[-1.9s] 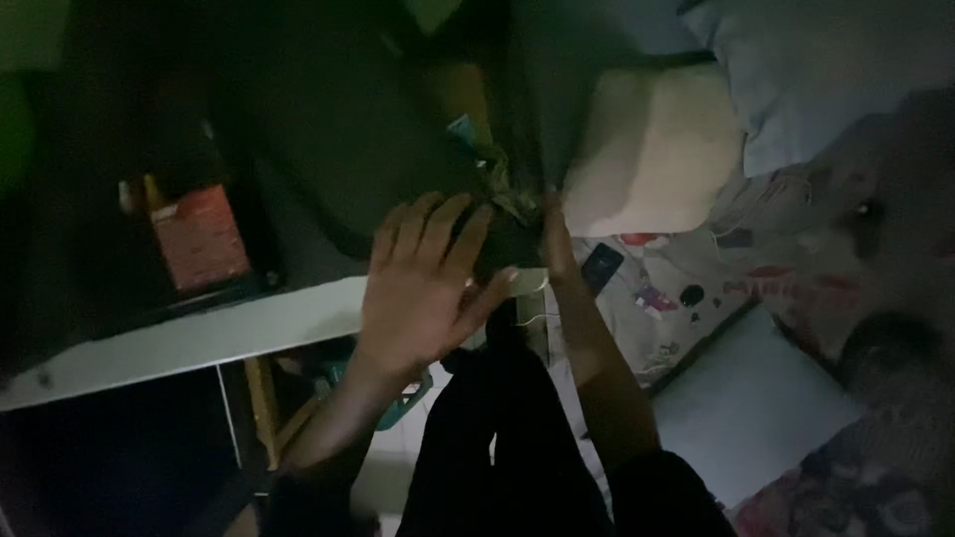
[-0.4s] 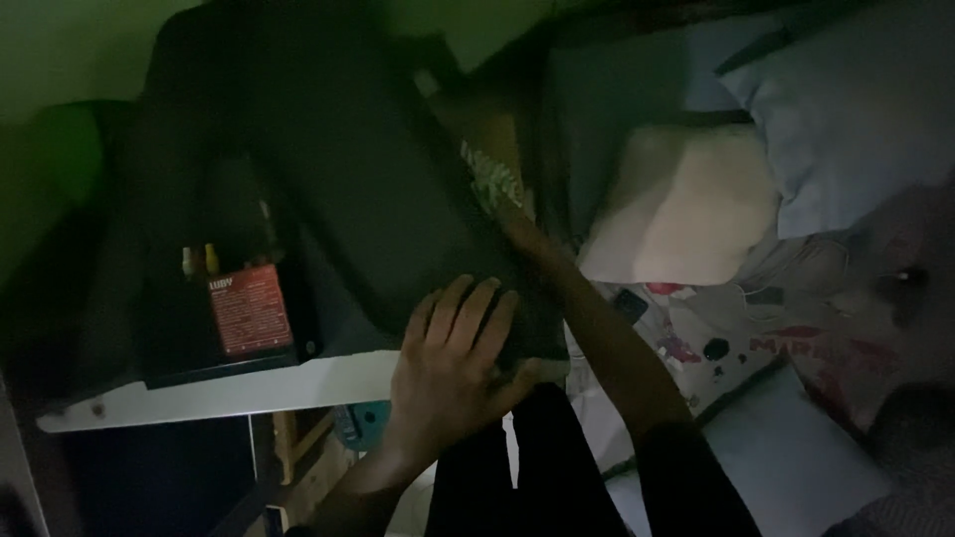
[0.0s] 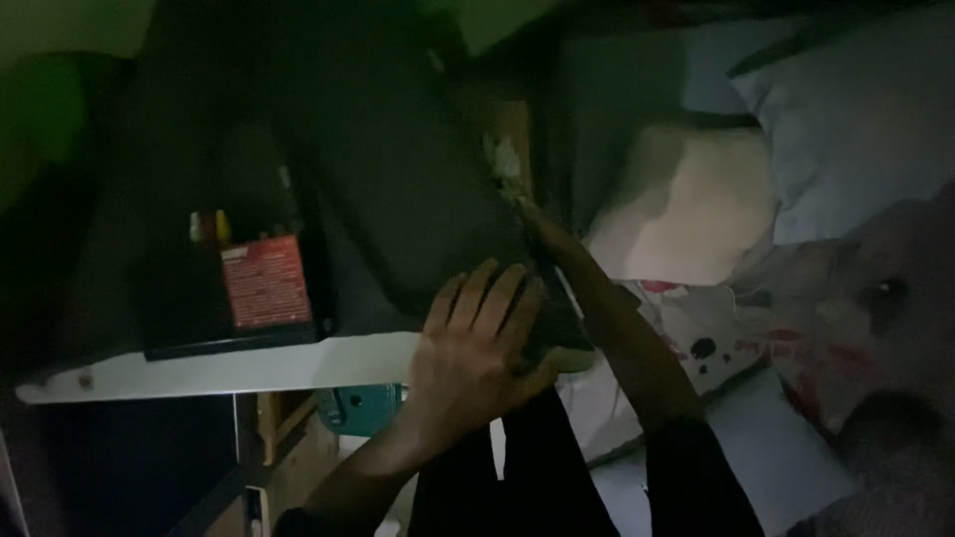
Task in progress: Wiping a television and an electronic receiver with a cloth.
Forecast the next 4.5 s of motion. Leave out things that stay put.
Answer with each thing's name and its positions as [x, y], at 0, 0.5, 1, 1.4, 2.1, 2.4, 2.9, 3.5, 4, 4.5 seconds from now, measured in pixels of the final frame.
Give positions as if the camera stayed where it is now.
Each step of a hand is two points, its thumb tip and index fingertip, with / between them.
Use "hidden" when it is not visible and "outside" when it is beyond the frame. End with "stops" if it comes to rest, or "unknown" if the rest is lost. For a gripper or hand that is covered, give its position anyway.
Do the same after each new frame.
striped white cloth: [504, 167] [500, 142] [527, 161] [552, 244] [433, 369] [251, 388] [72, 337] [18, 324] [57, 337] [45, 323]
left hand: [559, 359]/[537, 291] [566, 354]/[542, 287] [572, 367]/[543, 293] [558, 378]/[541, 325] outside/[283, 511] outside/[173, 504] [92, 518]/[89, 492] [33, 382]/[64, 332] [24, 391]/[49, 359] [29, 388]/[43, 362]
right hand: [516, 194]/[511, 195] [510, 183]/[501, 174] [578, 242]/[557, 224] [603, 324]/[595, 269] [386, 414]/[390, 375] [216, 434]/[216, 388] [57, 357]/[17, 309] [81, 374]/outside [142, 383]/[52, 356] [98, 363]/[19, 334]

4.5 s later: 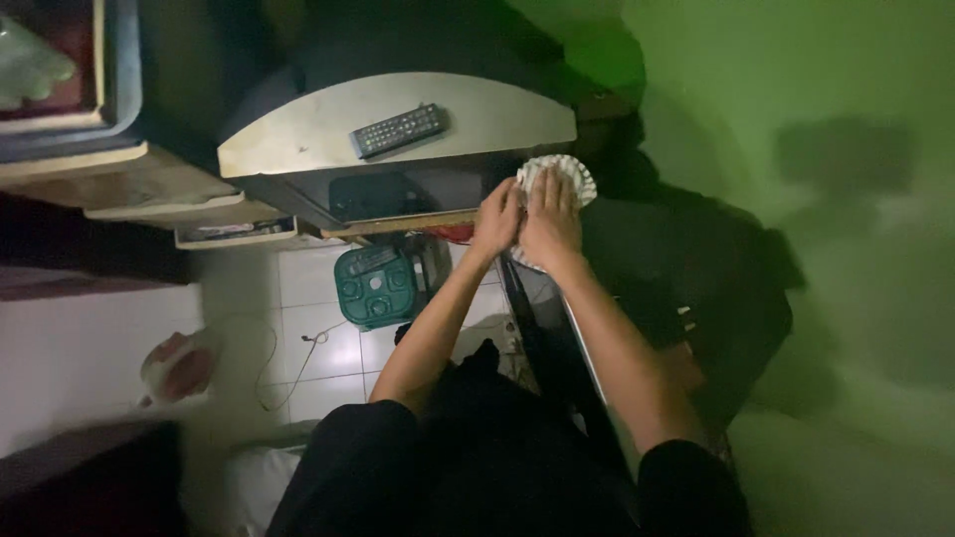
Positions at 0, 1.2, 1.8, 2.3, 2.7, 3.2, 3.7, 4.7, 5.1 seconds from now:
striped white cloth: [555, 186] [599, 205] [591, 233] [565, 247] [592, 244] [593, 230] [581, 227] [599, 222] [598, 238]
left hand: [516, 186]/[520, 177] [535, 195]/[525, 167] [572, 190]/[557, 170] [589, 204]/[570, 185] [604, 213]/[576, 211] [621, 211]/[600, 198] [616, 216]/[593, 205] [594, 238]/[579, 218] [571, 225]/[570, 210]
right hand: [523, 212]/[544, 169] [582, 198]/[583, 183] [586, 216]/[592, 224] [585, 235]/[593, 243] [581, 237]/[571, 243] [579, 228]/[567, 233] [585, 227]/[572, 228] [599, 225]/[591, 205] [566, 258]/[590, 236]

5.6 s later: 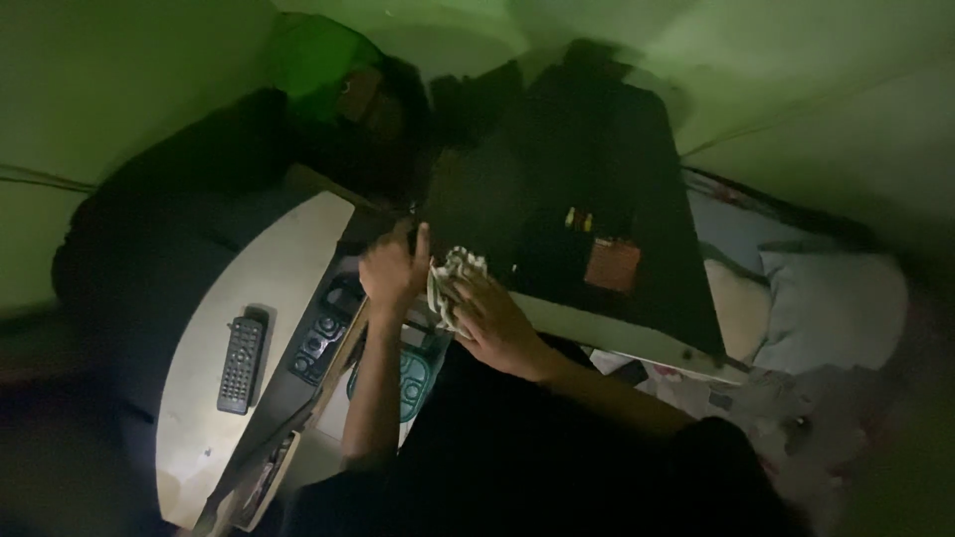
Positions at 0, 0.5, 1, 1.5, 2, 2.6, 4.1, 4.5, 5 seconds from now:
striped white cloth: [452, 286] [593, 331] [656, 345] [540, 318] [603, 162] [647, 156] [554, 150] [552, 143] [532, 162]
black receiver box with red label: [582, 261] [582, 261] [584, 265] [582, 235] [587, 221] [570, 246] [580, 236] stops
left hand: [423, 227]/[408, 224] [426, 233]/[406, 235] [580, 317]/[582, 250] [586, 291]/[590, 215] [589, 270]/[585, 187] [572, 277]/[573, 208] [556, 263]/[530, 188] [554, 261]/[528, 187] [551, 258]/[522, 183]
right hand: [455, 335]/[451, 302] [594, 370]/[592, 343] [633, 376]/[657, 342] [600, 333]/[619, 332] [596, 227]/[585, 236] [638, 170]/[663, 149] [542, 145]/[538, 138] [548, 139]/[552, 134] [529, 163]/[524, 165]

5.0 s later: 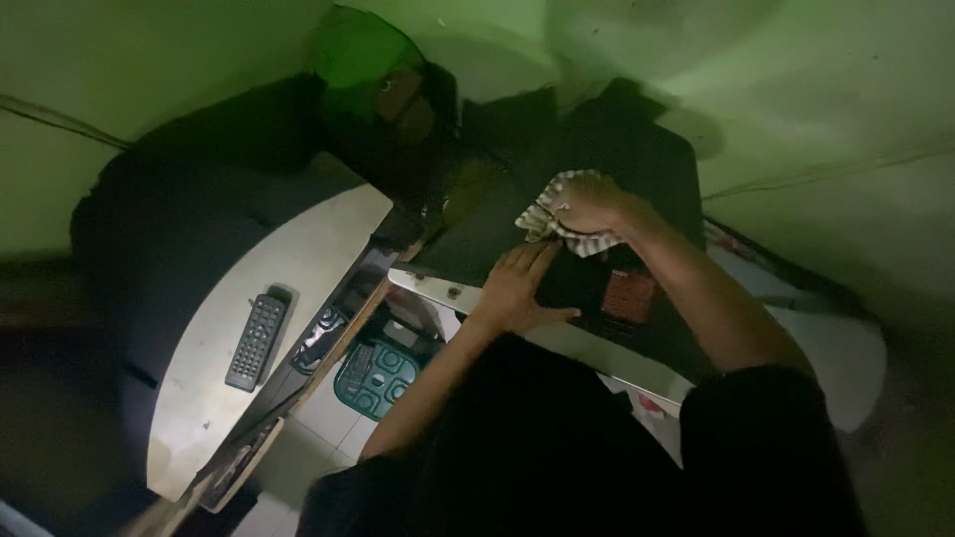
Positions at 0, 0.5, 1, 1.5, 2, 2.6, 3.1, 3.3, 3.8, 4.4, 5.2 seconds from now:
striped white cloth: [564, 213] [608, 186] [698, 279] [700, 367] [736, 381] [712, 399] [711, 377] [732, 382] [745, 393] [710, 307] [734, 363]
left hand: [573, 314]/[556, 239] [575, 316]/[558, 238] [575, 318]/[563, 244] [588, 325]/[563, 258] [567, 371]/[556, 331] [554, 375]/[560, 341] [559, 379]/[547, 336] [561, 383]/[553, 334] [648, 429]/[663, 404] [679, 394]/[683, 351] [688, 373]/[690, 334]
right hand: [562, 214]/[556, 214] [605, 183]/[601, 172] [719, 268]/[721, 251] [676, 405]/[688, 381] [691, 403]/[719, 386] [680, 410]/[704, 387] [694, 393]/[707, 362] [712, 397]/[723, 369] [709, 412]/[722, 382] [710, 307]/[730, 289] [710, 393]/[731, 364]

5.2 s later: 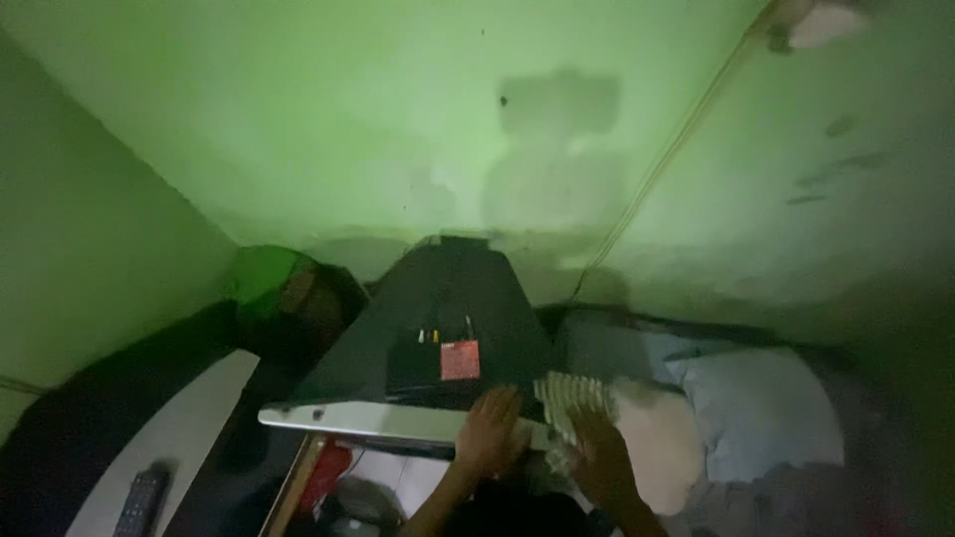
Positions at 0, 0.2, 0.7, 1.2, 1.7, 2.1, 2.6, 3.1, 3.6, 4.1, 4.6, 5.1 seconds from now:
striped white cloth: [571, 410] [555, 420] [544, 341] [532, 394] [545, 357] [541, 368] [498, 372] [430, 370] [449, 362] [448, 367] [468, 351] [448, 320]
left hand: [528, 431]/[519, 395] [526, 431]/[515, 399] [527, 432]/[523, 398] [520, 422]/[518, 395] [536, 465]/[539, 443] [407, 370]/[397, 353] [411, 393]/[383, 350] [408, 412]/[389, 352] [406, 408]/[383, 353] [405, 406]/[387, 358] [411, 405]/[385, 350] [416, 403]/[394, 358]
right hand: [563, 448]/[570, 412] [539, 408]/[544, 426] [525, 356]/[535, 334] [531, 412]/[536, 393] [524, 377]/[533, 365] [525, 375]/[527, 352] [513, 374]/[508, 366] [391, 404]/[401, 358] [411, 389]/[419, 351] [389, 403]/[403, 357] [425, 363]/[433, 352] [377, 341]/[383, 327]

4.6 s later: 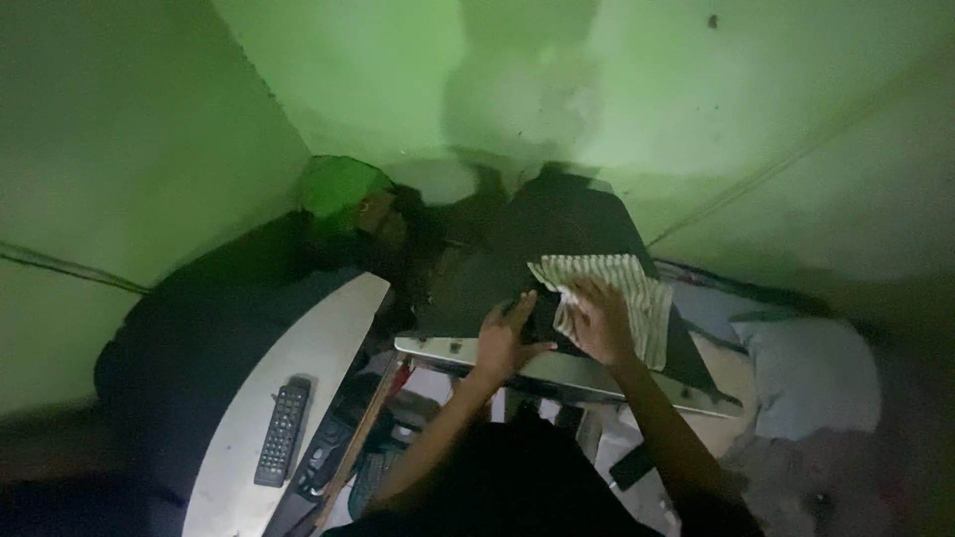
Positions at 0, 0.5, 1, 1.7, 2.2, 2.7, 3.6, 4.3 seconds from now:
striped white cloth: [612, 301] [580, 264] [572, 250] [496, 126] [613, 55] outside [655, 302] [618, 328]
black power cord with plug: hidden hidden hidden [489, 54] [605, 54] [766, 53] [638, 318] [616, 297]
left hand: [549, 348]/[532, 290] [560, 347]/[541, 299] [562, 348]/[542, 291] [572, 346]/[551, 289] [566, 352]/[548, 294] [571, 345]/[543, 290] [580, 372]/[563, 385] [622, 350]/[601, 334]
right hand: [564, 307]/[568, 296] [502, 275]/[503, 261] [490, 233]/[504, 254] [515, 25]/[493, 51] unknown

